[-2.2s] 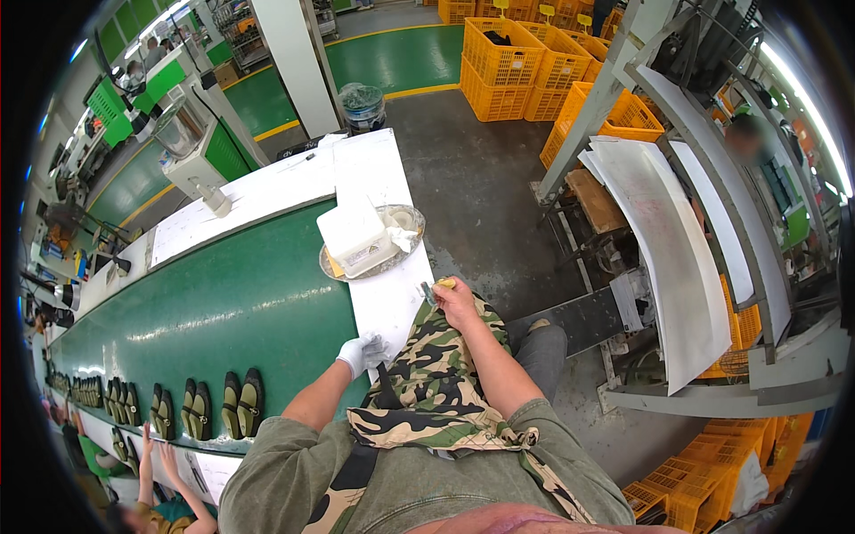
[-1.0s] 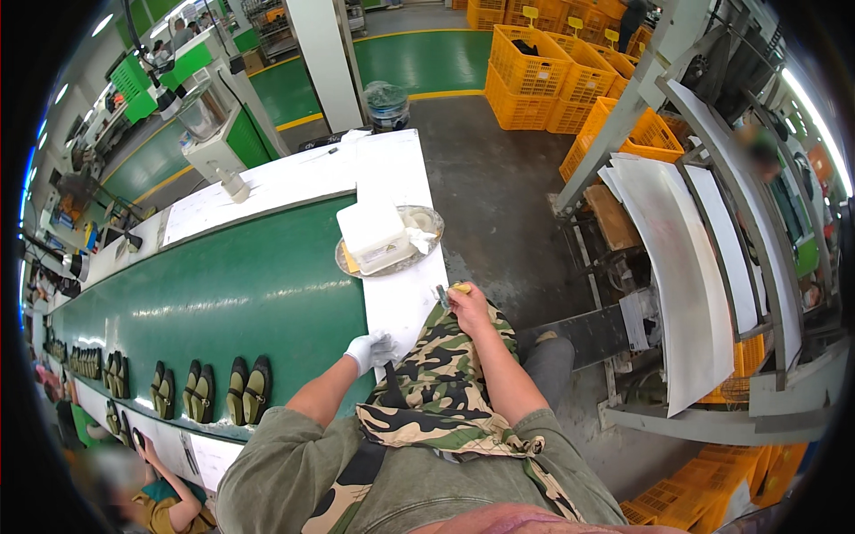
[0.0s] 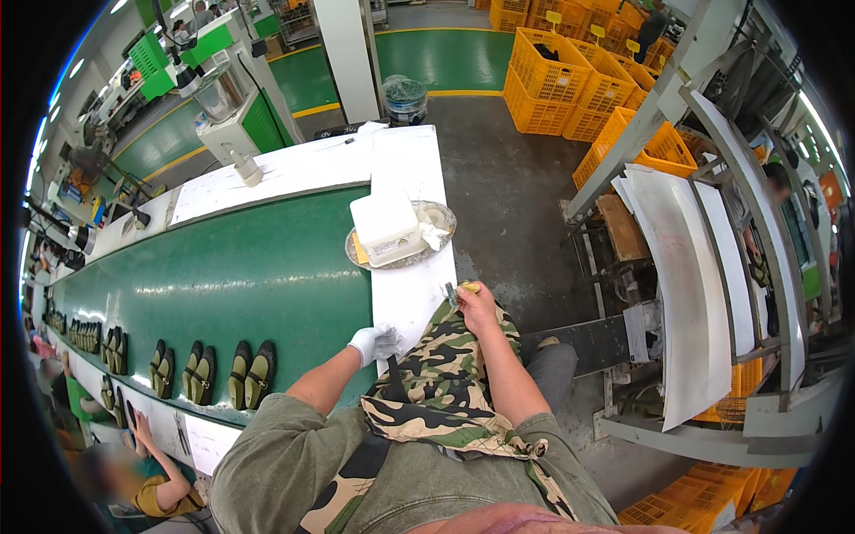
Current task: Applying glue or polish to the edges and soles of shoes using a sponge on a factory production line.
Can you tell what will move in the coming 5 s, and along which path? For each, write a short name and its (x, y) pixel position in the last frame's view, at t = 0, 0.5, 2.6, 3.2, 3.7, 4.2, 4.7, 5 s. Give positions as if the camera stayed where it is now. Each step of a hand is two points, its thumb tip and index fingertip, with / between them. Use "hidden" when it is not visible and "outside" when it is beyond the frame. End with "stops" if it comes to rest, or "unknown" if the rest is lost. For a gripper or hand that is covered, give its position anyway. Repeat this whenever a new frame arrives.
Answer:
yellow-handled sponge applicator: (460, 288) hidden (460, 288) (463, 287) (472, 281) (458, 210) (444, 215) (445, 217)
black dotted shoe on green last: (261, 375) (261, 375) (261, 375) (261, 375) (273, 363) (283, 363) (301, 361) (302, 362)
left hand: (388, 325)/(395, 332) (387, 325)/(394, 332) (391, 329)/(394, 332) (384, 328)/(391, 331) (280, 373)/(263, 359) (294, 390)/(273, 380) (315, 391)/(295, 390) (316, 392)/(295, 390)

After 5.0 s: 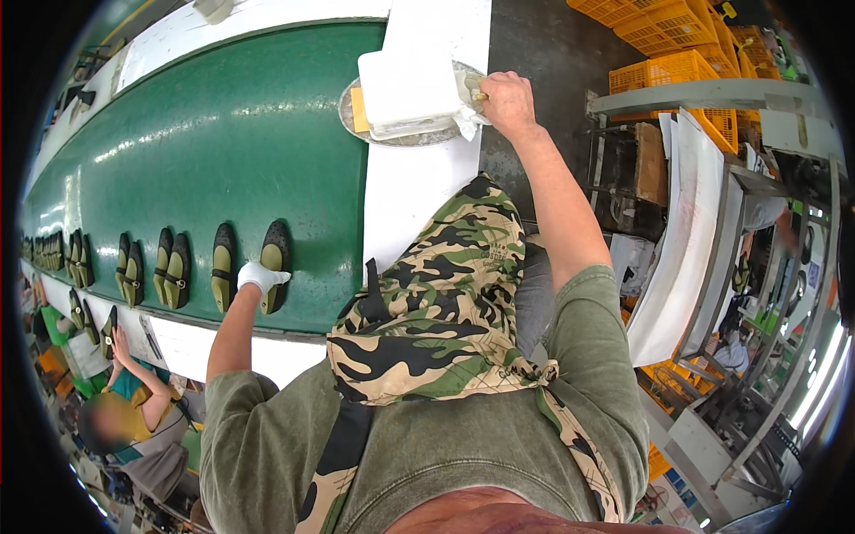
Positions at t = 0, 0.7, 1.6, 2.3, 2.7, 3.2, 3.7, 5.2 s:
yellow-handled sponge applicator: (478, 93) (505, 101) (521, 156) (463, 190) (464, 203) (509, 160) (505, 227) (556, 230)
black dotted shoe on green last: (274, 266) (280, 208) (388, 384) (368, 295) (401, 289) (405, 335) (432, 338) (732, 341)
left hand: (287, 277)/(263, 272) (254, 191)/(272, 185) (417, 229)/(462, 182) (410, 204)/(405, 152) (426, 243)/(431, 166) (391, 275)/(438, 195) (408, 213)/(457, 173) (727, 267)/(721, 254)
right hand: (489, 94)/(486, 90) (503, 104)/(512, 105) (511, 155)/(533, 148) (447, 195)/(474, 178) (450, 208)/(478, 188) (503, 148)/(533, 144) (495, 233)/(524, 224) (559, 227)/(559, 230)

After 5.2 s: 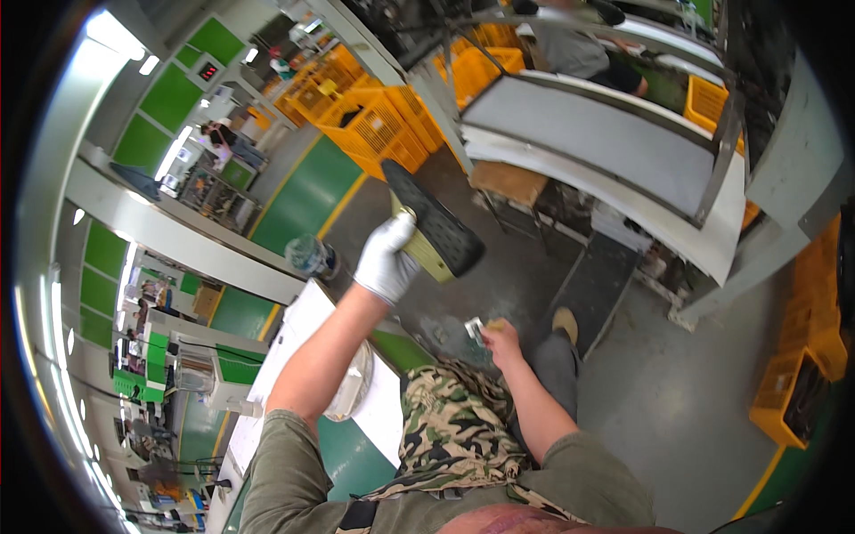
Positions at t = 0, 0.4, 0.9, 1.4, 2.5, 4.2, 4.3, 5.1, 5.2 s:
yellow-handled sponge applicator: (484, 330) (481, 336) (471, 329) (477, 327) (468, 314) (276, 409) (276, 407) (318, 423) (304, 400)
black dotted shoe on green last: (432, 224) (286, 43) hidden hidden hidden hidden hidden hidden hidden
black dotted shoe on green last: hidden hidden hidden hidden (392, 509) (307, 436) (306, 438) (321, 441) (325, 439)
left hand: (405, 215)/(421, 207) (231, 33)/(265, 15) unknown
right hand: (481, 327)/(488, 326) (476, 334)/(484, 333) (469, 330)/(477, 328) (475, 327)/(482, 324) (468, 306)/(467, 306) (271, 413)/(274, 402) (271, 410)/(274, 399) (315, 426)/(320, 414) (305, 407)/(309, 396)

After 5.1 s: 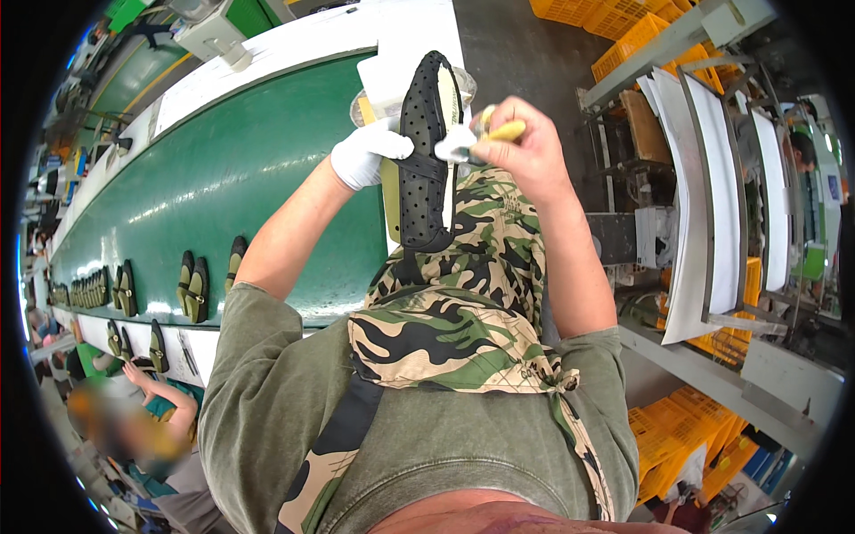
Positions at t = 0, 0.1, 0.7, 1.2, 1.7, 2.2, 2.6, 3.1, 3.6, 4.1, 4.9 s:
yellow-handled sponge applicator: (481, 138) (490, 97) (521, 174) (568, 184) (609, 199) (572, 208) (575, 206) (571, 185) (565, 181) (577, 196) (575, 166)
black dotted shoe on green last: (425, 154) (436, 157) (473, 145) (554, 142) (670, 112) hidden (810, 184) (738, 114) (713, 107) (721, 96) (721, 96)
black dotted shoe on green last: (236, 262) (236, 262) (236, 262) (236, 262) (236, 262) (236, 262) (236, 262) (236, 262) (236, 262) (236, 262) (286, 272)
left hand: (407, 151)/(446, 127) (414, 150)/(455, 126) (458, 129)/(480, 116) (542, 126)/(545, 97) (661, 99)/(654, 78) unknown
right hand: (474, 137)/(495, 130) (482, 104)/(502, 100) (515, 182)/(535, 178) (560, 190)/(579, 188) (605, 202)/(612, 204) (573, 205)/(576, 208) (575, 204)/(579, 207) (570, 185)/(573, 188) (564, 181)/(568, 183) (579, 195)/(579, 194) (585, 168)/(583, 165)

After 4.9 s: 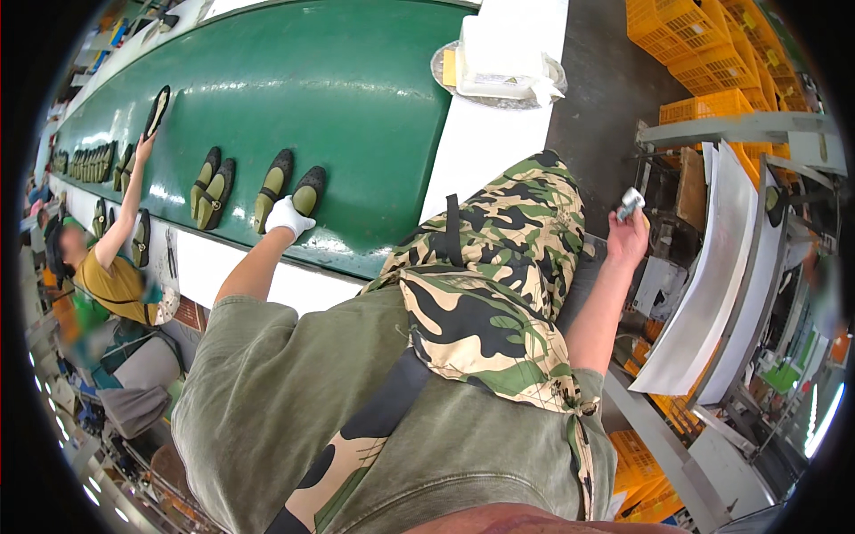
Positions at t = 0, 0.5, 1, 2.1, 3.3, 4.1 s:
yellow-handled sponge applicator: (629, 204) (595, 159) (588, 156) (589, 159) (603, 166) (620, 232)
black dotted shoe on green last: (305, 199) (402, 143) (531, 144) (549, 172) (560, 178) (653, 204)
left hand: (314, 218)/(293, 205) (390, 136)/(402, 131) (522, 163)/(537, 129) (535, 173)/(555, 132) (537, 136)/(559, 144) (603, 133)/(607, 141)
right hand: (638, 211)/(636, 207) (598, 155)/(602, 159) (584, 149)/(593, 155) (587, 151)/(594, 157) (597, 170)/(614, 171) (611, 239)/(627, 241)

